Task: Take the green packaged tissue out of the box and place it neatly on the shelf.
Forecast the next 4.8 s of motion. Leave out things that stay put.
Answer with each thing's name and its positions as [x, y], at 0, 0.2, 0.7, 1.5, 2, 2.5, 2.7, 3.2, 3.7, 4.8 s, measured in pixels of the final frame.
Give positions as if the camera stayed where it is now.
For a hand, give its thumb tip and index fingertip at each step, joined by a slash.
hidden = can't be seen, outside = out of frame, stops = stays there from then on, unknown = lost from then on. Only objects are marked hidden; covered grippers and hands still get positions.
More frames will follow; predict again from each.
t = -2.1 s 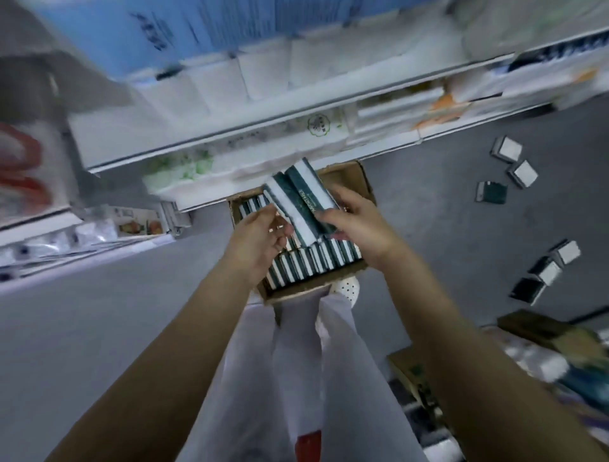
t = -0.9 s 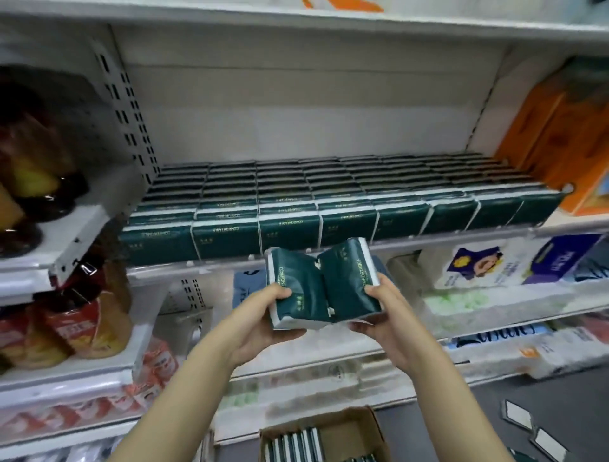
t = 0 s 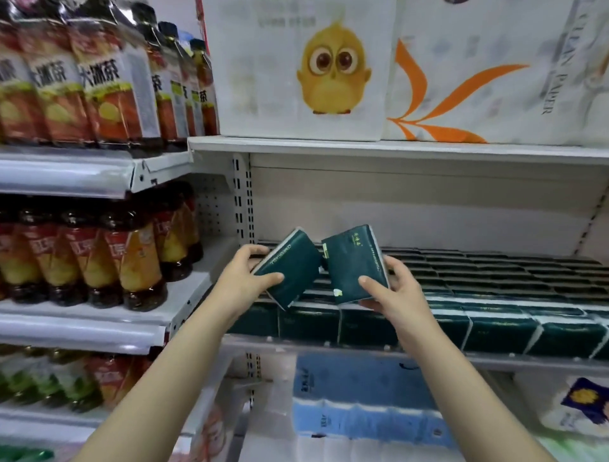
green tissue pack: [288, 268] [275, 242] [271, 227] [276, 226] [274, 215] stops
green tissue pack: [355, 264] [333, 246] [325, 252] [327, 249] [280, 237] [277, 236] stops
left hand: [282, 273]/[270, 251] [267, 246]/[263, 230] [261, 228]/[262, 215] [275, 233]/[257, 217] [264, 251]/[254, 229] [262, 247]/[261, 232] [261, 245]/[262, 232] [261, 244]/[260, 230] [255, 225]/[247, 225] [406, 265]/[382, 247]
right hand: [360, 278]/[370, 257] [335, 253]/[344, 239] [330, 248]/[337, 234] [331, 248]/[339, 236] [288, 244]/[300, 219] [286, 245]/[292, 226] [286, 245]/[293, 230] [285, 245]/[294, 235] [321, 225]/[329, 221] [475, 284]/[465, 275]

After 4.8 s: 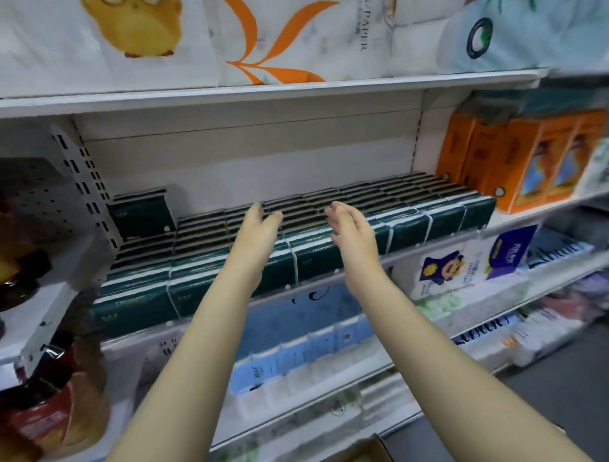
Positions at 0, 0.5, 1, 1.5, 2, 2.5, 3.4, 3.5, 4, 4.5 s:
green tissue pack: hidden outside outside outside outside outside outside outside outside [359, 392]
green tissue pack: hidden outside outside outside outside outside outside outside [379, 452] [393, 371]
left hand: [278, 208]/[256, 198] [337, 294]/[345, 286] [329, 441]/[334, 449] outside outside outside outside outside [326, 456]/[331, 442] [342, 372]/[347, 379]
right hand: [336, 209]/[328, 203] [389, 314]/[380, 304] [372, 449]/[365, 445] outside outside outside outside outside outside/[388, 458] [404, 389]/[406, 370]

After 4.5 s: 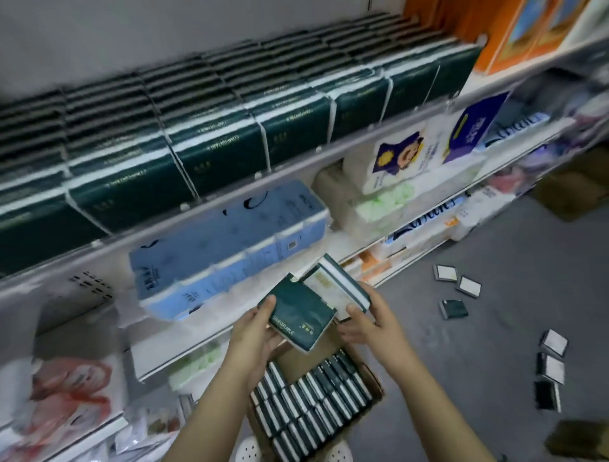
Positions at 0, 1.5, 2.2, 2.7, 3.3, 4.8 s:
green tissue pack: [299, 312] outside outside hidden hidden hidden
green tissue pack: [336, 286] outside outside outside outside outside
left hand: [276, 299]/[283, 302] outside outside outside outside outside
right hand: [347, 307]/[350, 284] outside outside/[24, 43] outside outside outside

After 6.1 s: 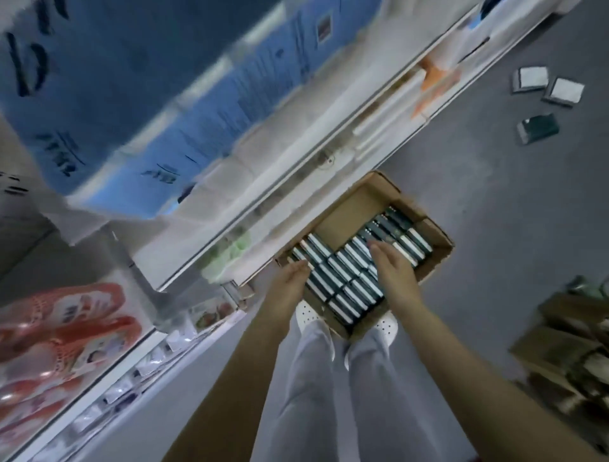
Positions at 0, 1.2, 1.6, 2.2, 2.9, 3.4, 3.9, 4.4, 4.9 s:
green tissue pack: [319, 246] [319, 245] [325, 243] [413, 215] hidden hidden hidden hidden hidden
green tissue pack: [310, 252] [313, 251] [313, 251] [344, 245] hidden hidden hidden hidden hidden
left hand: [309, 266]/[312, 264] [309, 243]/[315, 249] [304, 240]/[312, 250] [336, 222]/[379, 233] unknown
right hand: [370, 245]/[367, 240] [325, 248]/[320, 251] [338, 242]/[330, 244] [414, 241]/[414, 177] unknown

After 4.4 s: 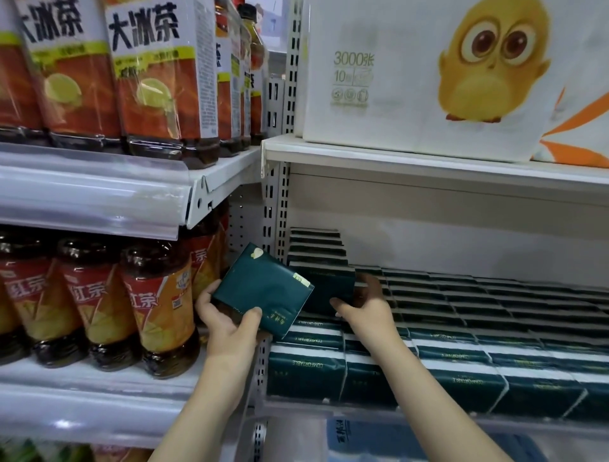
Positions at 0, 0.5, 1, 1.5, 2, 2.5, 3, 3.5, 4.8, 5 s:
green tissue pack: [325, 289] [328, 288] [325, 282] [321, 276] [317, 269] stops
green tissue pack: [264, 291] [266, 293] [309, 304] [323, 293] [320, 302] stops
left hand: [252, 307]/[219, 277] [256, 308]/[222, 280] [292, 304]/[264, 259] [295, 306]/[281, 283] [292, 306]/[279, 281] [295, 310]/[293, 285] [292, 316]/[293, 289] [286, 306]/[270, 254] outside outside
right hand: [331, 297]/[353, 272] [325, 297]/[348, 269] [332, 276]/[343, 240] [349, 293]/[358, 269] [335, 306]/[355, 276] [330, 312]/[333, 298] [338, 318]/[333, 302] [347, 306]/[360, 278] outside outside

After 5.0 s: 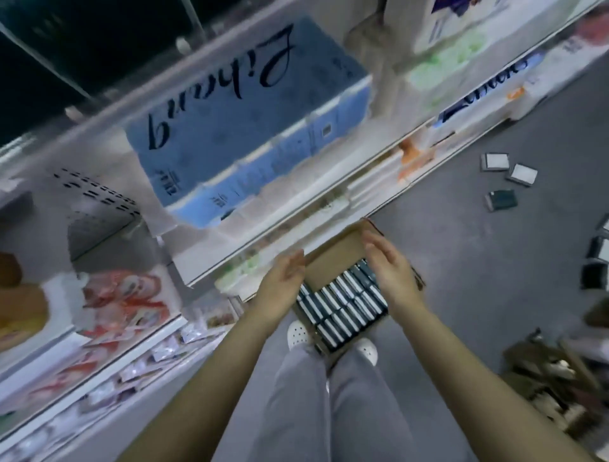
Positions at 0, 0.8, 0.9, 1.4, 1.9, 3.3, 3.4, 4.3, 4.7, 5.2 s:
green tissue pack: [297, 295] [303, 278] [303, 279] [310, 276] [321, 267] hidden hidden hidden hidden hidden
green tissue pack: [290, 301] [297, 282] [297, 284] [302, 280] [306, 267] hidden hidden hidden outside outside
left hand: [302, 266]/[305, 251] [299, 276]/[303, 281] [295, 275]/[300, 279] [300, 272]/[305, 280] [306, 262]/[316, 267] outside outside outside outside outside
right hand: [366, 243]/[359, 232] [312, 274]/[311, 277] [311, 273]/[310, 275] [317, 271]/[313, 278] [326, 274]/[327, 271] unknown

